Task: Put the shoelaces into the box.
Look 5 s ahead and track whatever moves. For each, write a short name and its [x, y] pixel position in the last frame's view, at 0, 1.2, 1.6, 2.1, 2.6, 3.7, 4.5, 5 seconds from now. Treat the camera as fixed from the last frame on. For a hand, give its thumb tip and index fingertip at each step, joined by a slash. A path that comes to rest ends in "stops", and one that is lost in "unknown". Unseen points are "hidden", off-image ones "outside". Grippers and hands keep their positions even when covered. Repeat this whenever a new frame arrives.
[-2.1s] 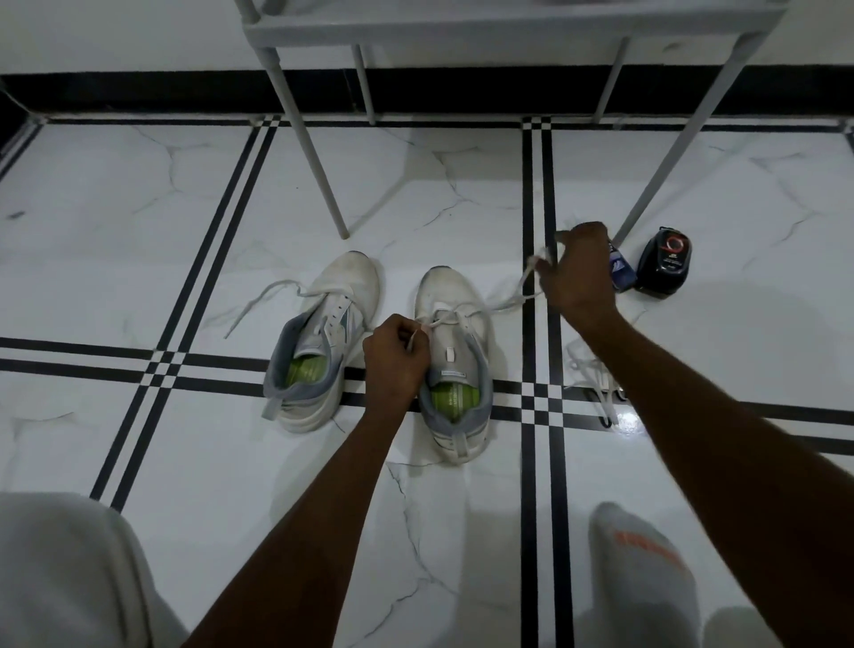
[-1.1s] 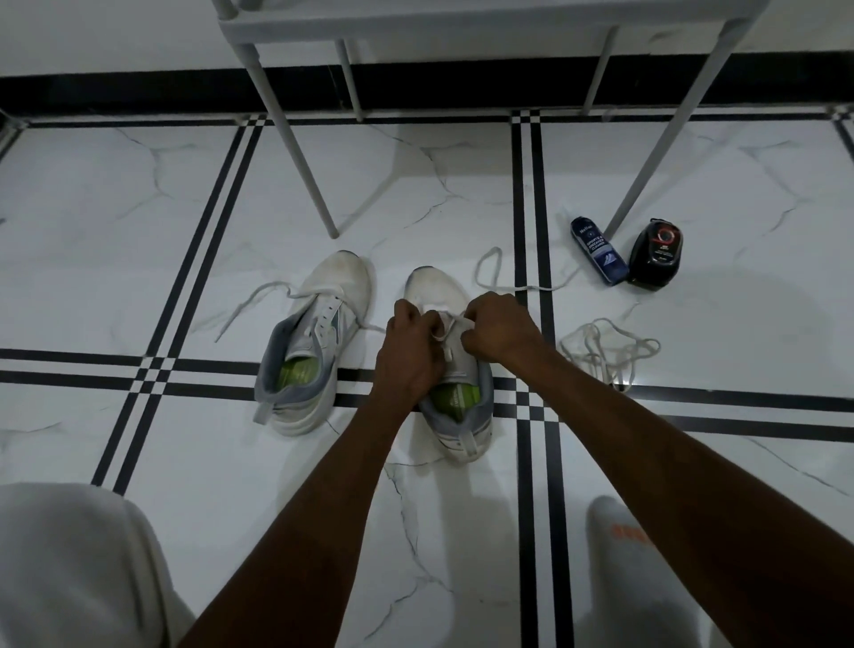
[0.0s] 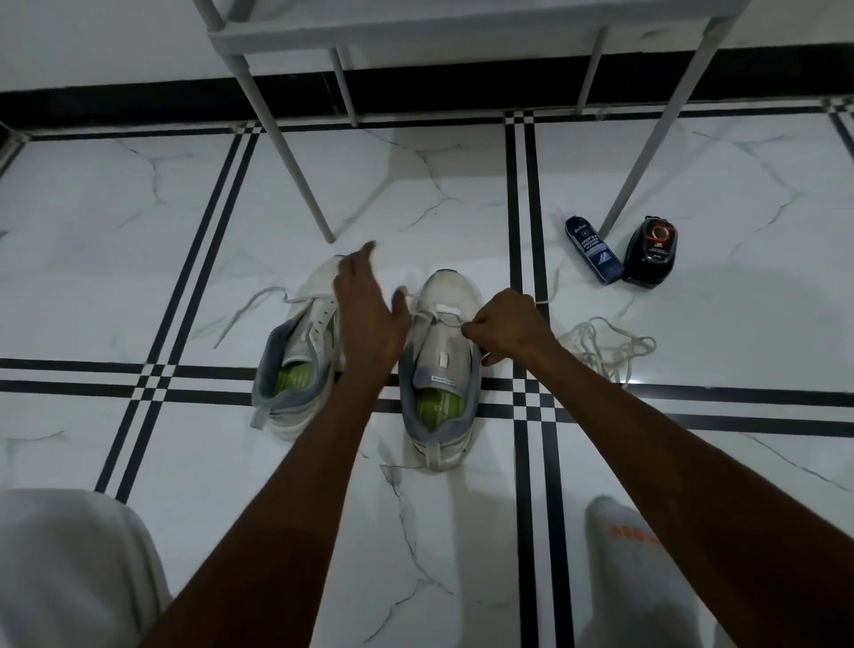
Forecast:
old white shoelace: [427, 317] [338, 265] [424, 324] [473, 276] [503, 255] [464, 285] [454, 279] [477, 278]
left hand: [400, 291]/[379, 254] [412, 297]/[367, 272] [419, 336]/[423, 326] [412, 339]/[416, 338] [402, 341]/[404, 329] [407, 343]/[411, 333] [410, 342]/[414, 338] [441, 335]/[411, 299]
right hand: [458, 329]/[475, 337] [462, 332]/[477, 339] [439, 319]/[434, 313] [462, 289]/[453, 287] [526, 250]/[520, 254] [453, 298]/[459, 311] [437, 323]/[441, 330] [476, 295]/[489, 301]

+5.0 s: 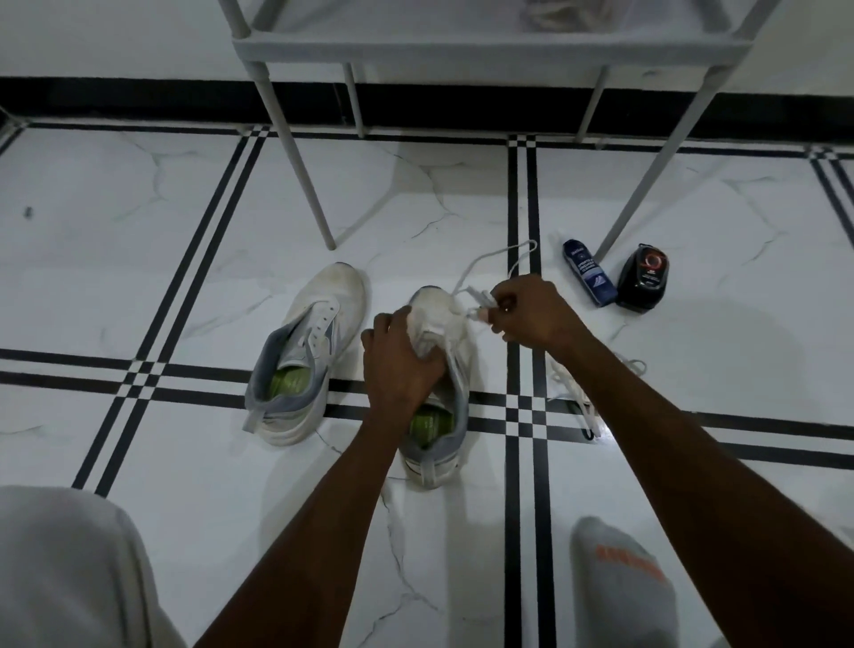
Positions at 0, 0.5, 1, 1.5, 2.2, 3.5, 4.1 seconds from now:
white sneaker with green insole: [438, 385] [454, 386] [454, 386] [454, 386] [441, 386] [386, 331] [386, 331]
old white shoelace: [480, 294] [615, 193] [627, 275] [607, 359] [611, 340] stops
clear plastic box: [574, 13] [574, 13] [574, 13] [574, 13] [574, 13] [574, 13] outside
left hand: [440, 348]/[412, 310] [498, 323]/[497, 329] [617, 223]/[632, 228] [569, 357]/[569, 369] [448, 343]/[418, 323] outside outside
right hand: [477, 310]/[489, 317] [651, 173]/[637, 174] [611, 269]/[596, 271] [619, 360]/[616, 362] [460, 366]/[476, 352] outside outside

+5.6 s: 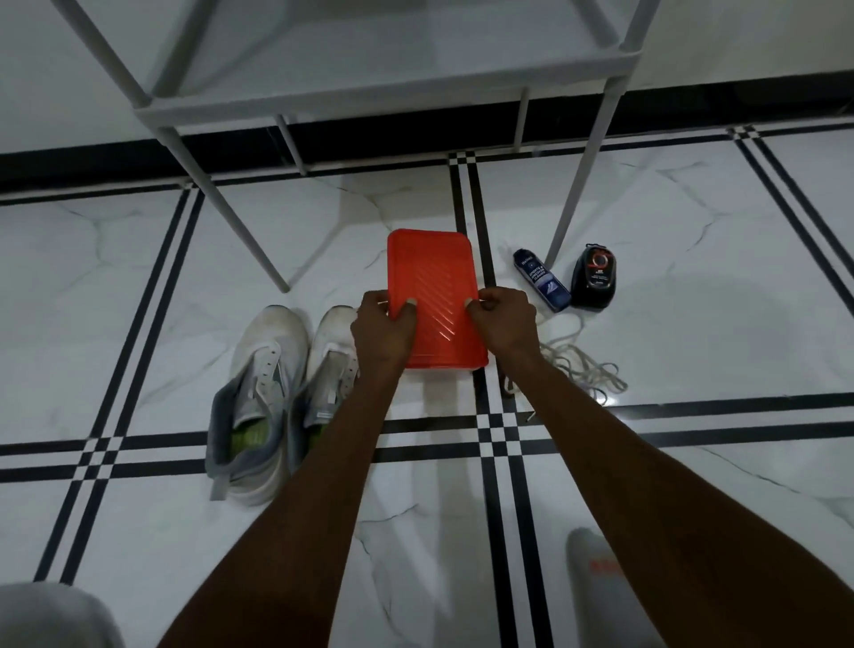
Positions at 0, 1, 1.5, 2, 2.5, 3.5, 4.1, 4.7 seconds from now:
old white shoelace: [567, 358] [567, 358] [567, 358] [567, 358] [553, 398] [512, 302] [424, 325] hidden
old white shoelace: [584, 377] [584, 377] [584, 377] [584, 377] [559, 413] [521, 324] [432, 341] hidden
clear plastic box: [438, 334] [406, 326] stops
red plastic lid: [435, 298] [296, 278] [296, 291] [323, 282] [333, 279] [338, 282] [321, 288] [432, 294]
new white shoelace: hidden [418, 339] [423, 325] [420, 404] [422, 434] stops
new white shoelace: hidden [420, 347] [422, 339] [417, 429] [420, 452] stops
left hand: [413, 295]/[391, 294] [268, 305]/[266, 302] [265, 314]/[263, 310] [297, 308]/[295, 301] [312, 306]/[309, 298] [314, 308]/[307, 298] [292, 308]/[288, 300] [395, 298]/[388, 292]
right hand: [470, 297]/[472, 298] [423, 357]/[404, 303] [423, 315]/[426, 307] [413, 405]/[409, 386] [491, 393]/[504, 376] [520, 313]/[514, 312] [418, 307]/[435, 294] [471, 296]/[476, 284]

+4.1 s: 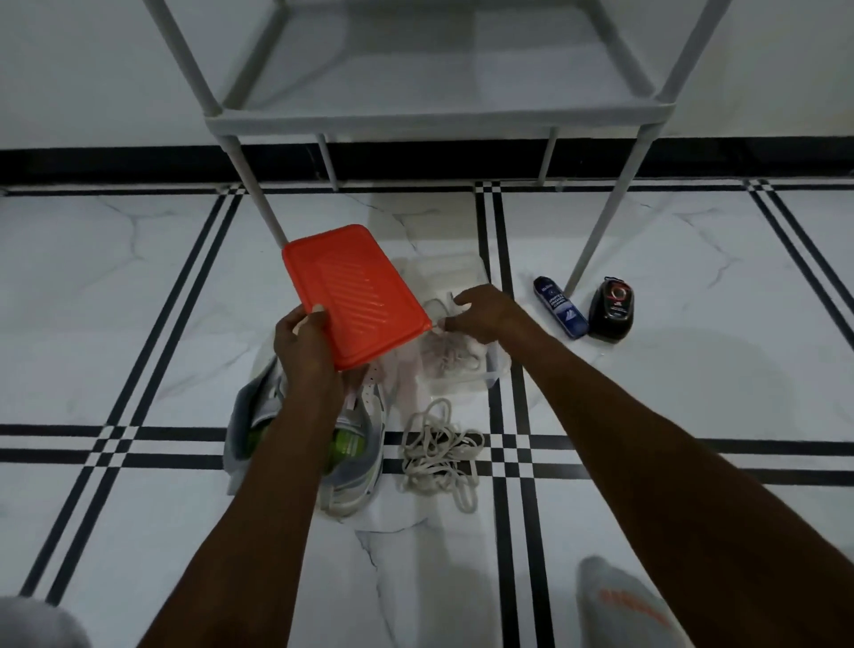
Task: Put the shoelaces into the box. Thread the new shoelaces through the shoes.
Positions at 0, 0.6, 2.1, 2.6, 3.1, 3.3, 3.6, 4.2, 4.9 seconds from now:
clear plastic box: [450, 321] [450, 321] [448, 288] [480, 168] [527, 25] [532, 58] [537, 79] [535, 50] [560, 64]
red plastic lid: [355, 295] [457, 310] [448, 251] [486, 70] outside outside outside outside hidden
new white shoelace: [439, 446] [439, 446] [439, 446] [439, 446] hidden hidden hidden hidden [456, 436]
left hand: [324, 313]/[319, 305] [423, 311]/[414, 306] [381, 261]/[385, 246] [392, 42]/[404, 58] outside outside [489, 1]/outside [470, 2]/outside [441, 421]/[432, 411]
right hand: [443, 322]/[458, 311] [496, 315]/[500, 305] [498, 250]/[511, 247] [564, 30]/[569, 70] outside outside outside/[598, 1] outside [453, 446]/[458, 411]

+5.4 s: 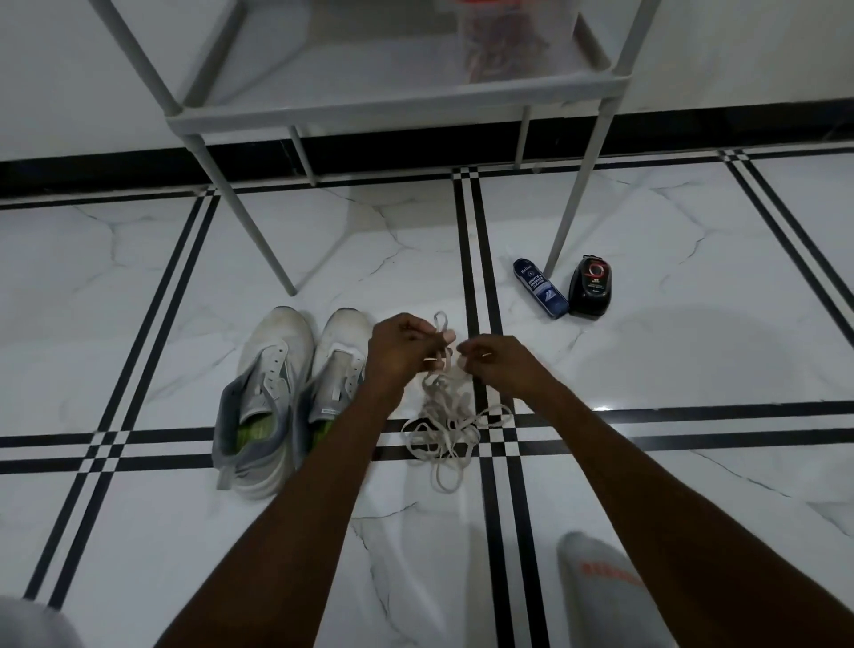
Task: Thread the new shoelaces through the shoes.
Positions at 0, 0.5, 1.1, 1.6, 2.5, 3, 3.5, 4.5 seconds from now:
white sneaker with green insole: [336, 385] [336, 385] [336, 385] [336, 385] [336, 385] [368, 412] [416, 429] [418, 430]
new white shoelace: [444, 367] [394, 282] [464, 335] [446, 297] [438, 341] [427, 337] [447, 316] [469, 329]
new white shoelace: [442, 434] [442, 434] [442, 434] [442, 434] [476, 436] [497, 429] stops
left hand: [452, 339]/[432, 336] [305, 172]/[301, 174] [458, 302]/[450, 315] [338, 226]/[342, 228] [330, 304]/[326, 317] [381, 343]/[377, 356] [395, 330]/[401, 329] [415, 324]/[394, 315]
right hand: [464, 361]/[458, 356] [467, 344]/[457, 359] [465, 288]/[467, 309] [528, 319]/[523, 332] [477, 430]/[466, 422] [408, 379]/[416, 343] [434, 369]/[435, 328] [470, 289]/[458, 292]

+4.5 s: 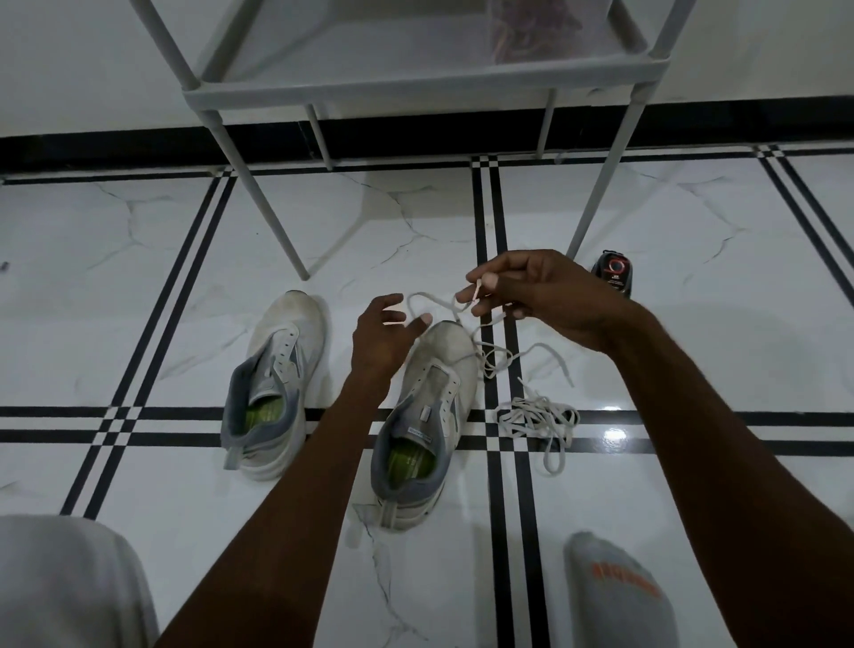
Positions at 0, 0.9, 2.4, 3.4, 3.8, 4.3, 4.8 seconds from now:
new white shoelace: [483, 321] [484, 320] [487, 336] [485, 336] [416, 358] [422, 356] [412, 358]
left hand: [427, 314]/[406, 304] [412, 367]/[412, 366] [402, 366]/[409, 364] [406, 363]/[403, 367] [231, 322]/[230, 305] [347, 340]/[354, 330] [408, 359]/[401, 360]
right hand: [486, 280]/[473, 283] [437, 357]/[434, 360] [419, 360]/[420, 368] [430, 368]/[420, 373] [435, 370]/[426, 370] [435, 370]/[425, 370] [425, 363]/[425, 360]

